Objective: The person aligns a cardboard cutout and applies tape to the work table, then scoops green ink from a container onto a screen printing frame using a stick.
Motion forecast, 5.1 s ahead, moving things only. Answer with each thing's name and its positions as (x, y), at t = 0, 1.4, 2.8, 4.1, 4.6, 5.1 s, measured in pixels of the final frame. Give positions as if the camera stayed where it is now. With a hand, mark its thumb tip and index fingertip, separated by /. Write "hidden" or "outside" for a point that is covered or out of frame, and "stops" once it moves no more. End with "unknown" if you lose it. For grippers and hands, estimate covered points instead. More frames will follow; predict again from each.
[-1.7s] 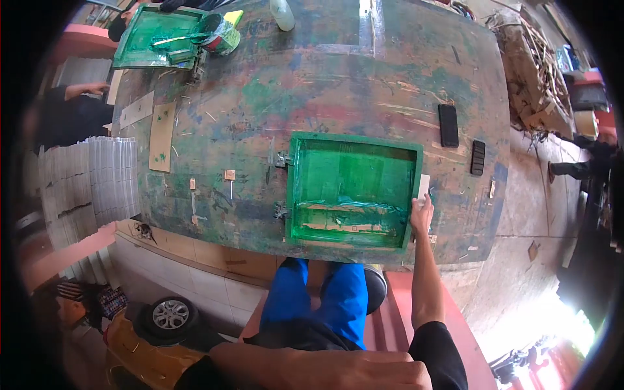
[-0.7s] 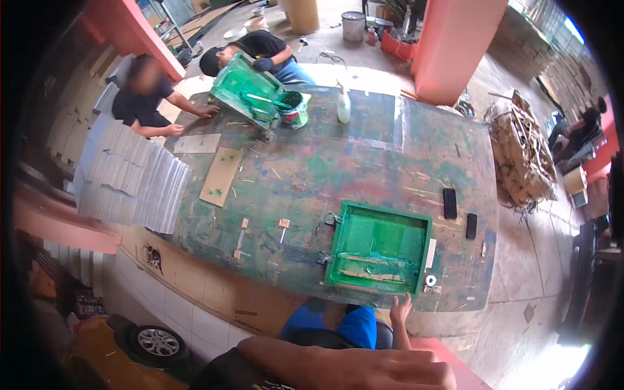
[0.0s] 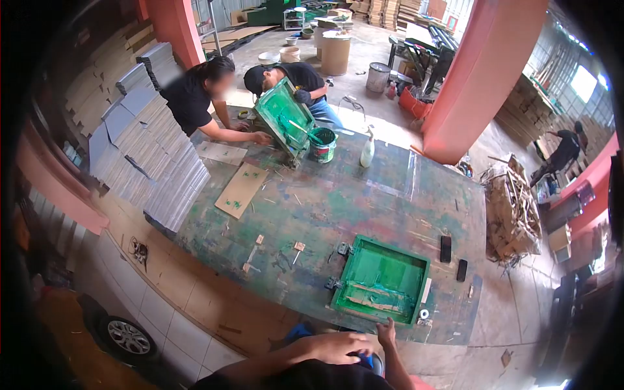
left hand: (359, 362)/(368, 356) (329, 361)/(342, 353) (325, 360)/(338, 351) stops
right hand: (376, 325)/(389, 318) (359, 324)/(365, 318) unknown

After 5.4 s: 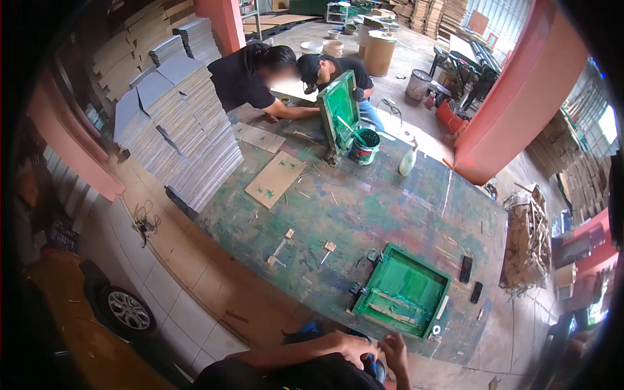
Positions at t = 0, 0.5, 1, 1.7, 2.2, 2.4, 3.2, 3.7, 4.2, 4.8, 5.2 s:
left hand: (359, 370)/(373, 360) (365, 369)/(378, 360) outside outside outside outside (532, 286)/(528, 294) (373, 233)/(375, 237) (353, 158)/(352, 156) (382, 148)/(380, 151) (382, 148)/(382, 151)
right hand: (380, 344)/(385, 338) (371, 363)/(374, 360) (378, 366)/(381, 362) (381, 367)/(384, 363) (384, 361)/(388, 358) (387, 363)/(390, 358) (414, 313)/(412, 305) (363, 245)/(368, 237) (364, 220)/(376, 214) stops

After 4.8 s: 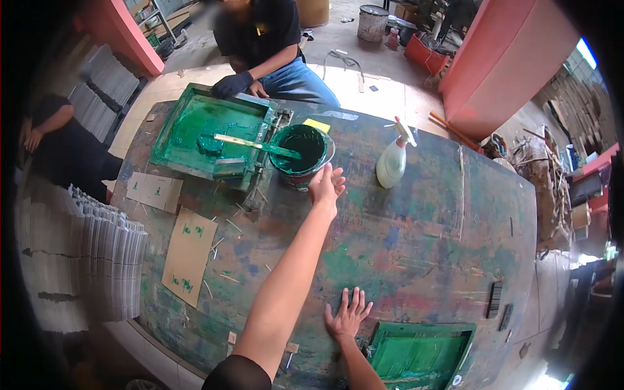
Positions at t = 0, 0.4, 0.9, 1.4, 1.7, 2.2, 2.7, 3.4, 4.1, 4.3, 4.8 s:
green screen printing frame: (419, 357) (419, 357) (419, 357) (419, 357) (419, 357) (400, 353) (436, 382) outside outside stops
green ink bucket with stick: (298, 156) (299, 155) (304, 170) (312, 253) (306, 291) (307, 301) stops
plain white cardboard cutout: (465, 356) (465, 356) (465, 356) (465, 356) (465, 356) (465, 356) (465, 356) (436, 360) (454, 373) (451, 376) (435, 364)
left hand: (330, 165)/(329, 167) (330, 164)/(333, 168) (319, 199)/(322, 202) (308, 289)/(316, 293) (295, 322)/(300, 326) (362, 366)/(359, 375) (498, 387)/(499, 376) outside outside stops
right hand: (329, 307)/(347, 290) (329, 307)/(347, 290) (328, 307)/(347, 290) (333, 310)/(349, 294) (390, 351)/(400, 338) (458, 372)/(463, 371) outside (466, 360)/(476, 354) (494, 364)/(488, 365) (489, 368)/(489, 363) (475, 364)/(478, 355)

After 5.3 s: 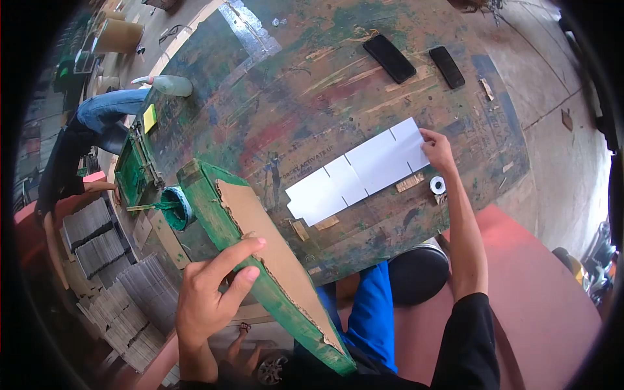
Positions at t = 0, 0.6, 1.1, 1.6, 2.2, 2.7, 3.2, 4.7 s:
green screen printing frame: (266, 265) (265, 264) (270, 264) (267, 264) (256, 262) hidden hidden (363, 223)
plain white cardboard cutout: (358, 174) (351, 177) (354, 177) (352, 178) (357, 175) hidden hidden (262, 80)
small white tape roll: (438, 185) (438, 185) (438, 185) (438, 185) (438, 185) hidden hidden (423, 174)
right hand: (425, 145)/(421, 131) (419, 150)/(418, 138) (419, 153)/(420, 142) stops

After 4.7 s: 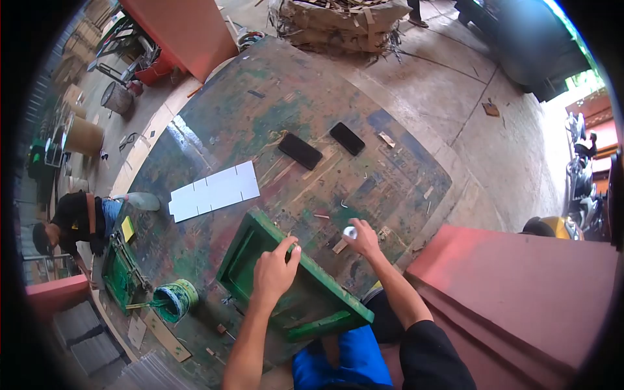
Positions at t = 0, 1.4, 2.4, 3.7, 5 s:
green screen printing frame: (291, 281) (290, 266) (287, 273) stops
left hand: (298, 249)/(294, 241) (328, 214)/(320, 214) (285, 372)/(278, 365) outside unknown
right hand: (347, 236)/(352, 224) (344, 225)/(338, 219) (288, 326)/(282, 321) (212, 363)/(208, 357) unknown

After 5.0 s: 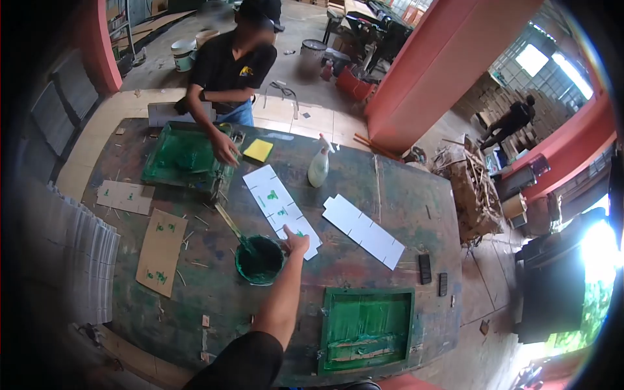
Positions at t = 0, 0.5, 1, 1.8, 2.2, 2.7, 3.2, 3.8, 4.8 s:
green screen printing frame: (367, 331) (367, 331) (367, 331) (367, 331) (367, 331) (367, 331) (367, 331) (374, 328) (386, 330)
cardboard cutout with green print and brown back: hidden hidden (322, 211) (408, 347) outside outside (503, 343) (475, 330) (453, 332)

